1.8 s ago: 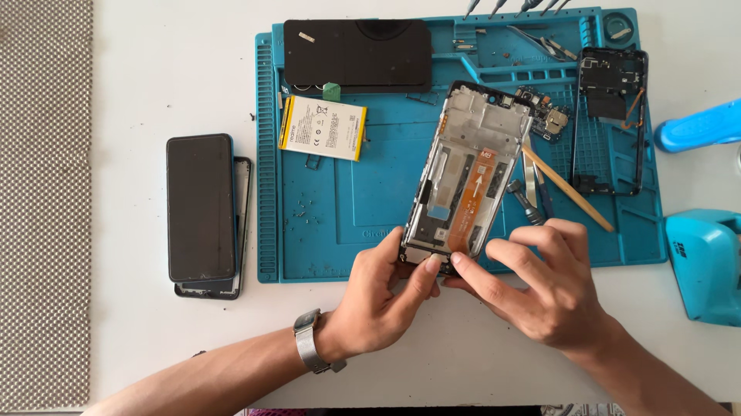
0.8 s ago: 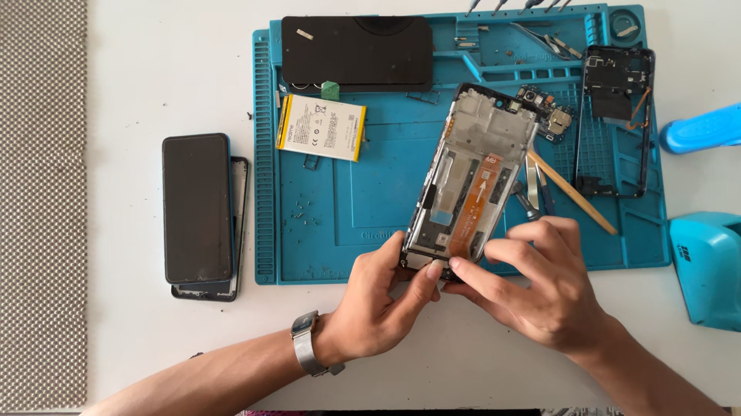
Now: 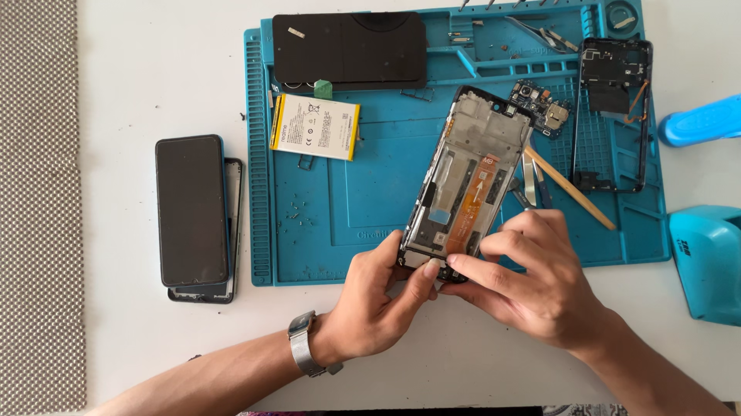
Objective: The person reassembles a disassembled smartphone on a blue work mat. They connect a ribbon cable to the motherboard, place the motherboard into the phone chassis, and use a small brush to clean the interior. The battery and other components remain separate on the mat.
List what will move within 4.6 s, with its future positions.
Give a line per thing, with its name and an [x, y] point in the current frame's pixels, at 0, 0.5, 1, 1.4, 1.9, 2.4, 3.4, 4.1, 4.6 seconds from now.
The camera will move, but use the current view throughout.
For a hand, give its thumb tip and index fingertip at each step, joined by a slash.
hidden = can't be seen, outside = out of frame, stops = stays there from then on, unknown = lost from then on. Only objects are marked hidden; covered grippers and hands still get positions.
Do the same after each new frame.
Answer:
left hand: [433, 270]/[426, 265] [432, 268]/[429, 255] [436, 270]/[425, 262] [440, 279]/[433, 260] [439, 283]/[434, 262] [441, 288]/[436, 260] stops
right hand: [449, 297]/[451, 264] [457, 281]/[451, 256] [478, 271]/[501, 238] [468, 279]/[465, 266] [468, 278]/[463, 266] [467, 282]/[457, 270] stops

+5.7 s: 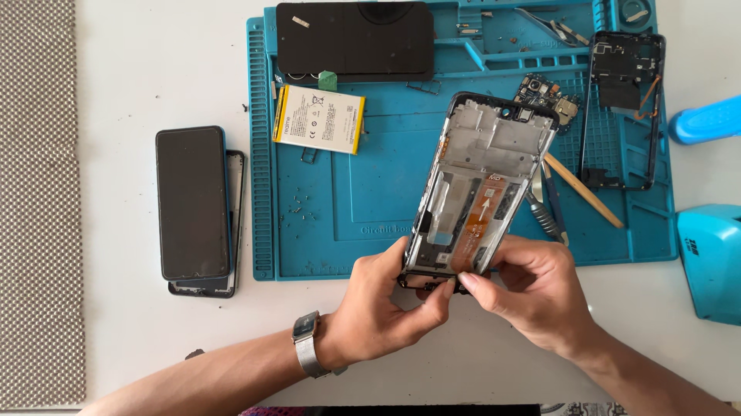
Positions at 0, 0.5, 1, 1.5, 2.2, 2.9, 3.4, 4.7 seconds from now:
phone chassis with orange ribbon cable: [475, 193] [477, 193] [450, 184] [447, 176] [473, 166] [445, 222] [423, 193] [423, 193]
black plastic phone inner frame: [622, 110] [622, 110] [622, 110] [622, 110] [622, 110] [622, 110] [638, 80] [506, 218]
left hand: [446, 292]/[440, 264] [450, 288]/[446, 261] [461, 302]/[457, 253] [456, 293]/[461, 251] [440, 287]/[384, 194] [425, 283]/[435, 191] [416, 272]/[404, 165] [424, 258]/[429, 199]
right hand: [473, 282]/[461, 271] [474, 278]/[461, 265] [488, 260]/[478, 264] [472, 276]/[471, 249] [537, 245]/[521, 204] [552, 218]/[559, 208] [597, 169]/[673, 172] [603, 172]/[637, 192]

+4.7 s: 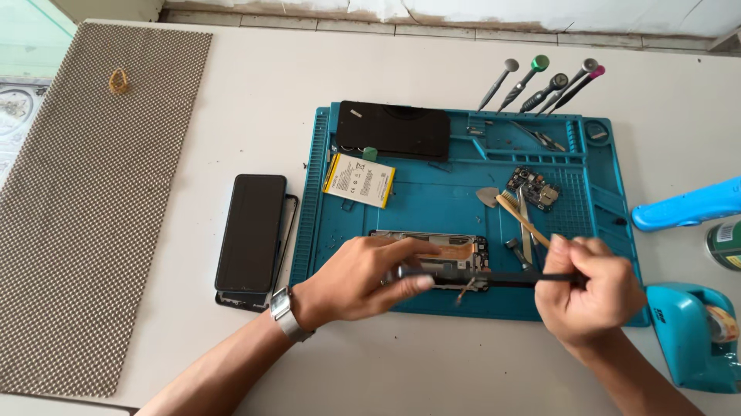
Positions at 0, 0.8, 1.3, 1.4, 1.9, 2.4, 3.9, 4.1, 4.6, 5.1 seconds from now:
black plastic phone inner frame: [492, 277] [501, 210] [512, 224] [543, 225] [483, 237] [467, 254] [452, 195] stops
phone motherboard: [534, 188] [534, 188] [534, 188] [534, 188] [534, 188] [534, 188] [430, 268] [414, 270] [367, 252] [379, 254]
left hand: [430, 286]/[434, 250] [386, 228]/[388, 193] [331, 208]/[337, 166] [330, 216]/[344, 174] [437, 293]/[429, 213] [398, 268]/[428, 215] [418, 276]/[420, 241] [408, 270]/[410, 258] [361, 255]/[362, 223] [369, 258]/[366, 231]
right hand: [554, 240]/[578, 253] [522, 226]/[543, 208] [562, 224]/[557, 203] [596, 198]/[593, 184] [537, 221]/[529, 197] [541, 241]/[520, 210] [452, 252]/[452, 224] [445, 244]/[440, 225] [443, 300]/[444, 268] [440, 308]/[445, 262]

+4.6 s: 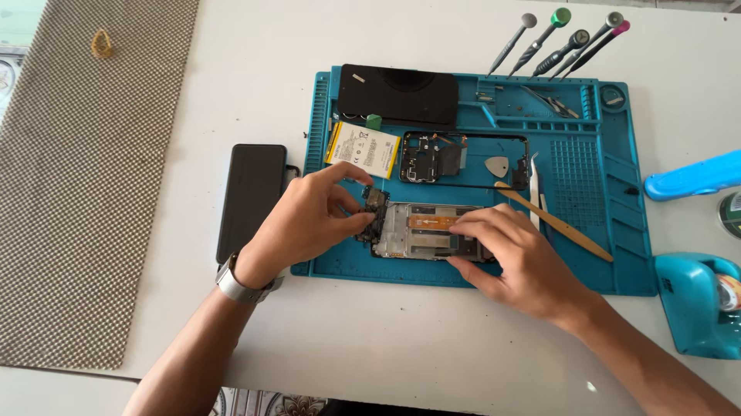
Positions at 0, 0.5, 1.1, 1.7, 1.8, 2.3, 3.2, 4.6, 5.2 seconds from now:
phone motherboard: [373, 216] [384, 221] [390, 222] [394, 221] stops
left hand: [366, 220]/[367, 186] [374, 223]/[371, 194] [383, 225]/[379, 193] [387, 228]/[381, 196] [387, 229]/[380, 198] [395, 236]/[384, 200] [394, 234]/[383, 200] [395, 239]/[383, 210] [395, 237]/[385, 207]
right hand: [453, 266]/[455, 233] [450, 275]/[456, 227] [461, 263]/[469, 201] [465, 259]/[473, 198] [464, 259]/[473, 198] [464, 261]/[473, 200] [465, 261]/[473, 200] [451, 267]/[419, 222] [448, 266]/[418, 226]

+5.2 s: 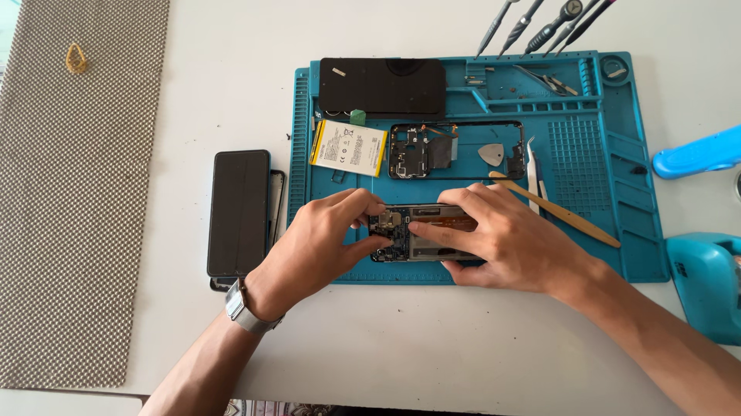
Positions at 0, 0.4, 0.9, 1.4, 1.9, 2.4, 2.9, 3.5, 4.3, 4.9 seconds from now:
phone chassis with orange ribbon cable: [438, 232] [436, 233] [432, 234] [435, 235] [437, 228] [435, 243] [428, 263] [422, 263] [431, 277] [433, 250]
phone motherboard: [390, 232] [389, 234] [386, 235] [388, 237] [390, 224] [414, 197] [416, 220] [415, 220] [405, 233] [426, 206]
left hand: [389, 246]/[377, 215] [390, 244]/[390, 205] [394, 233]/[392, 207] [395, 229]/[389, 207] [393, 225]/[385, 181] [393, 217]/[403, 203] [408, 241]/[396, 229] [415, 244]/[403, 229] [414, 252]/[416, 229] [397, 229]/[400, 212]
right hand: [449, 271]/[413, 232] [445, 268]/[411, 233] [443, 267]/[409, 235] [444, 269]/[410, 232] [443, 269]/[425, 207] [460, 215]/[457, 198] [455, 226]/[462, 232] [456, 229]/[456, 231] [451, 237]/[455, 246] [463, 215]/[471, 218]

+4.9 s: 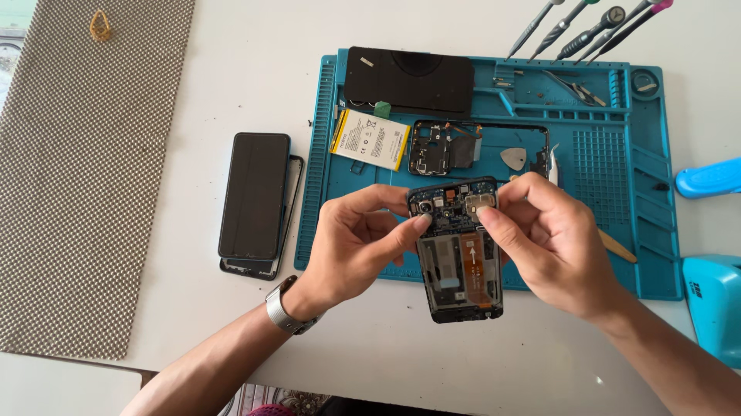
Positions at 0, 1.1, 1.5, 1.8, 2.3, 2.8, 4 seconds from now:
phone chassis with orange ribbon cable: [457, 251] [464, 236] [452, 246] [452, 217] [450, 268] [449, 236] [449, 236]
phone motherboard: [454, 206] [467, 188] [442, 196] [430, 175] [404, 260] [406, 238] [406, 238]
small wooden brush: [602, 238] [602, 238] [602, 238] [602, 238] [602, 238] [561, 217] [464, 247]
left hand: [419, 227]/[422, 210] [428, 244]/[432, 210] [434, 248]/[419, 213] [421, 235]/[418, 188] [429, 297]/[429, 207] [425, 270]/[424, 198] [427, 261]/[420, 207]
right hand: [487, 218]/[494, 222] [506, 201]/[505, 201] [490, 211]/[478, 191] [442, 285]/[480, 180] [463, 314]/[441, 227] [560, 227]/[591, 224] [487, 253]/[496, 241]

